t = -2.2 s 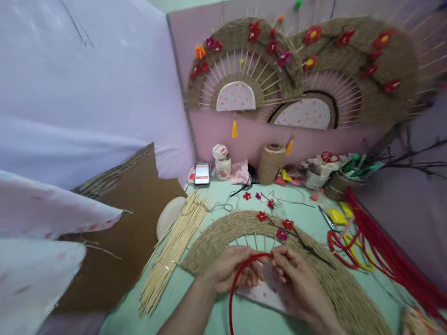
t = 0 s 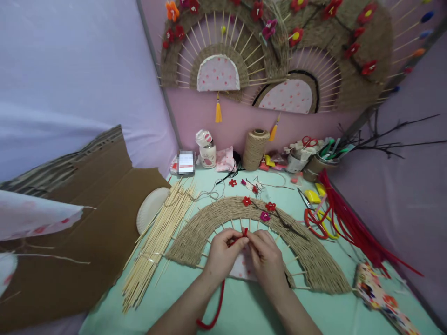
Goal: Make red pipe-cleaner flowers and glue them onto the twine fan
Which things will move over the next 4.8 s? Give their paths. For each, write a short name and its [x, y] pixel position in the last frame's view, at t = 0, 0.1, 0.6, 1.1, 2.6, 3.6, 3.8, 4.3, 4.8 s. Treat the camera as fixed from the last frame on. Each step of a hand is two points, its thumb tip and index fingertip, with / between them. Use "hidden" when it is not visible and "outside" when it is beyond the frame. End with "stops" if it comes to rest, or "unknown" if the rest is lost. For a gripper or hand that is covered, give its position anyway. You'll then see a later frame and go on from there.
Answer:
left hand: [247, 238]/[247, 240] [244, 235]/[244, 241] [248, 233]/[248, 237] [246, 233]/[246, 235] [246, 234]/[254, 235] [260, 252]/[255, 256] [266, 267]/[260, 272] [268, 272]/[260, 274] [268, 274]/[261, 276]
right hand: [249, 240]/[239, 232] [248, 241]/[237, 233] [249, 239]/[247, 235] [249, 239]/[249, 236] [256, 238]/[255, 237] [269, 250]/[258, 239] [271, 262]/[254, 258] [269, 269]/[254, 267] [267, 270]/[258, 272]

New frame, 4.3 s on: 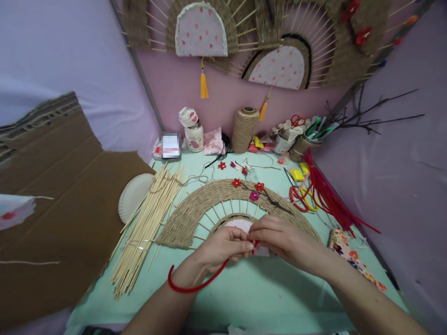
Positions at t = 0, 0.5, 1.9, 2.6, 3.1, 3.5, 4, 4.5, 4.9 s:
red pipe cleaner: [212, 277] [212, 276] [213, 285] [205, 301] [215, 281] [227, 264] [216, 252] [220, 253] [214, 196]
left hand: [257, 246]/[250, 249] [257, 247]/[251, 250] [256, 245]/[251, 245] [244, 243]/[245, 249] [246, 222]/[244, 227] [244, 221]/[243, 228] [233, 209]/[231, 211] [248, 219]/[244, 215] [244, 212]/[242, 218]
right hand: [258, 243]/[244, 243] [257, 244]/[248, 246] [262, 238]/[250, 237] [252, 237]/[257, 241] [247, 207]/[242, 209] [248, 207]/[243, 211] [236, 211]/[235, 216] unknown

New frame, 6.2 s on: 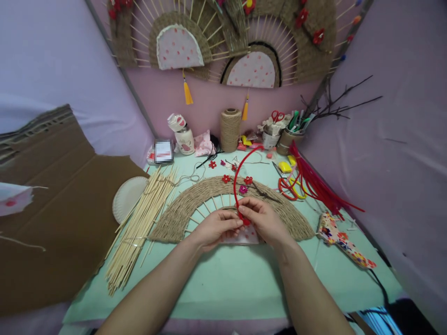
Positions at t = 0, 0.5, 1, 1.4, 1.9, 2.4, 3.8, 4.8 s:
red pipe cleaner: [235, 181] [241, 268] [215, 263] [228, 251] [228, 248] [230, 247] [234, 243] [235, 246]
left hand: [244, 221]/[241, 223] [234, 210]/[239, 208] [242, 214]/[239, 211] [232, 204]/[230, 201] [229, 203]/[229, 199] [232, 205]/[230, 206] [235, 209]/[234, 211] [230, 205]/[228, 206]
right hand: [240, 205]/[239, 205] [244, 204]/[241, 204] [240, 208]/[237, 206] [234, 208]/[235, 216] [227, 215]/[229, 217] [229, 214]/[234, 220] [234, 206]/[237, 212] [230, 207]/[230, 212]

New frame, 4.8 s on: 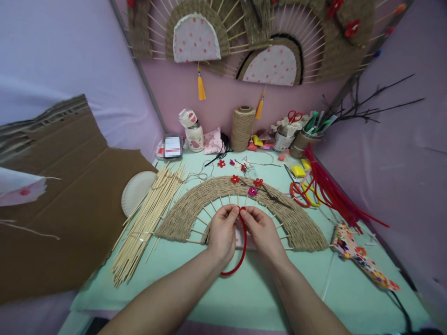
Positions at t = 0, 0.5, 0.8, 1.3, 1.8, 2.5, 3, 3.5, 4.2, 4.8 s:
red pipe cleaner: [244, 251] [262, 250] [261, 252] [262, 254] [261, 263] [258, 253] [261, 252] [260, 252] [261, 244] [260, 244]
left hand: [241, 207]/[238, 208] [242, 210]/[240, 209] [240, 215]/[240, 213] [241, 211]/[241, 208] [242, 211]/[239, 217] [240, 214]/[244, 216] [243, 214]/[244, 213] stops

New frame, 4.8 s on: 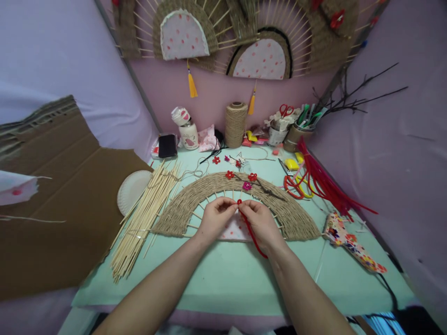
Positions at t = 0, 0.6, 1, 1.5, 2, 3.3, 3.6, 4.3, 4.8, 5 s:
red pipe cleaner: [253, 235] [250, 237] [250, 236] [237, 213] [237, 211] [251, 180] [263, 191] [260, 191] stops
left hand: [236, 205]/[236, 205] [234, 203]/[235, 205] [233, 210]/[236, 207] [231, 213]/[235, 214] [228, 210]/[233, 208] [231, 201]/[228, 202] [236, 206]/[232, 205] [236, 208]/[232, 205] [236, 208]/[231, 206] [237, 211]/[234, 206]
right hand: [238, 203]/[241, 209] [235, 206]/[235, 212] [235, 208]/[235, 213] [236, 213]/[236, 218] [238, 210]/[238, 216] [245, 207]/[242, 206] [239, 203]/[240, 206] [239, 204]/[238, 209] stops

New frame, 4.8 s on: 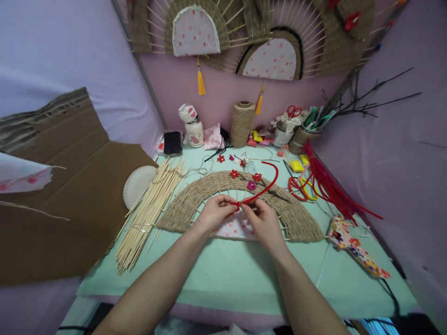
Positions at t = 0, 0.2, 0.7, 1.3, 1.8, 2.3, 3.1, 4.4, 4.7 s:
red pipe cleaner: [264, 191] [263, 189] [229, 177] [241, 181] [225, 175] [246, 181] [205, 198] [215, 186] [213, 205]
left hand: [241, 206]/[236, 204] [242, 210]/[239, 205] [238, 201]/[233, 203] [239, 202]/[235, 203] [241, 202]/[239, 204] [235, 201]/[239, 197] [232, 209]/[235, 209] [238, 207]/[237, 203] [237, 211]/[236, 206]
right hand: [243, 204]/[241, 205] [243, 204]/[241, 207] [241, 209]/[234, 204] [238, 209]/[235, 206] [242, 205]/[242, 209] [240, 202]/[240, 207] [238, 209]/[237, 213] [243, 205]/[244, 213] [241, 208]/[239, 210]

